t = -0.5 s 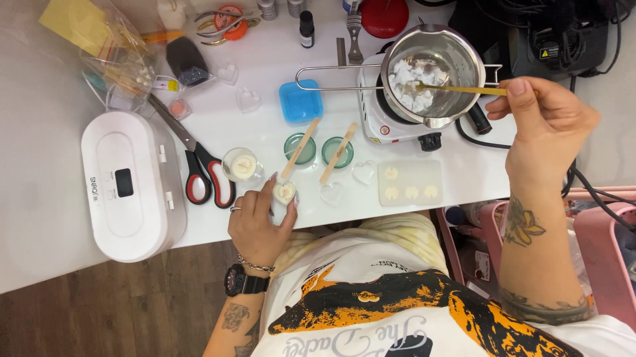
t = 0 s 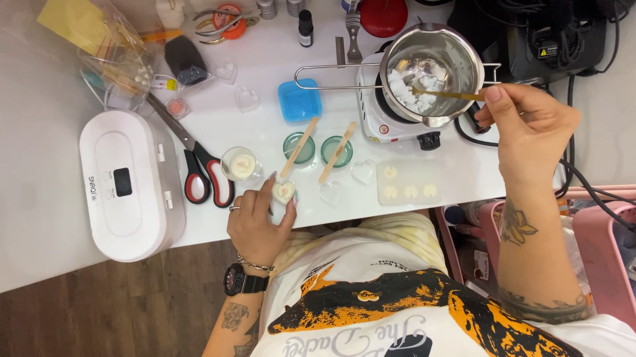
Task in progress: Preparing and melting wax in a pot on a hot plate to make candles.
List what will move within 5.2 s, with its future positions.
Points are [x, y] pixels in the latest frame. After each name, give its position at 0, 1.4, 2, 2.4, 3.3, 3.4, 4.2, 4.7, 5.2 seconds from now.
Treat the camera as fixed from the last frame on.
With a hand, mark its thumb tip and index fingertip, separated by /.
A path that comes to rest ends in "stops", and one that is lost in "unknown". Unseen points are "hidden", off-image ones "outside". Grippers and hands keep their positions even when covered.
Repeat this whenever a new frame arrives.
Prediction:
long gold spoon: [459, 95] [447, 101] [478, 81] [466, 101] [466, 91] stops
right hand: [493, 93]/[486, 94] [490, 100]/[488, 98] [511, 98]/[506, 93] [498, 92]/[498, 100] [421, 145]/[442, 148] [425, 145]/[439, 149] [423, 149]/[439, 151] stops

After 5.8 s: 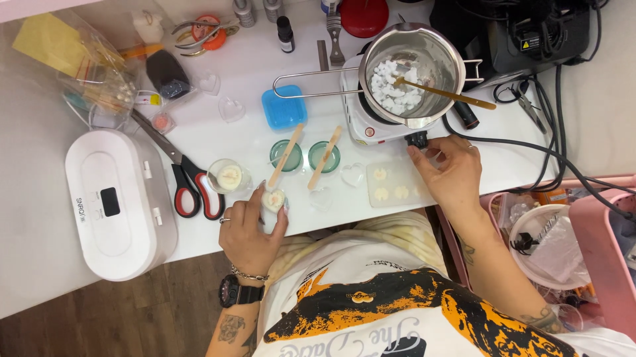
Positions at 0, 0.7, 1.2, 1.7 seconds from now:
heart-shaped cream candle: [273, 200] [273, 199] [268, 204] [284, 215]
left hand: [280, 209]/[262, 184] [280, 209]/[261, 183] [281, 212]/[260, 192] [297, 229]/[274, 198]
right hand: [410, 152]/[426, 153] [422, 149]/[436, 142] [495, 127]/[501, 124] [516, 159]/[512, 150]

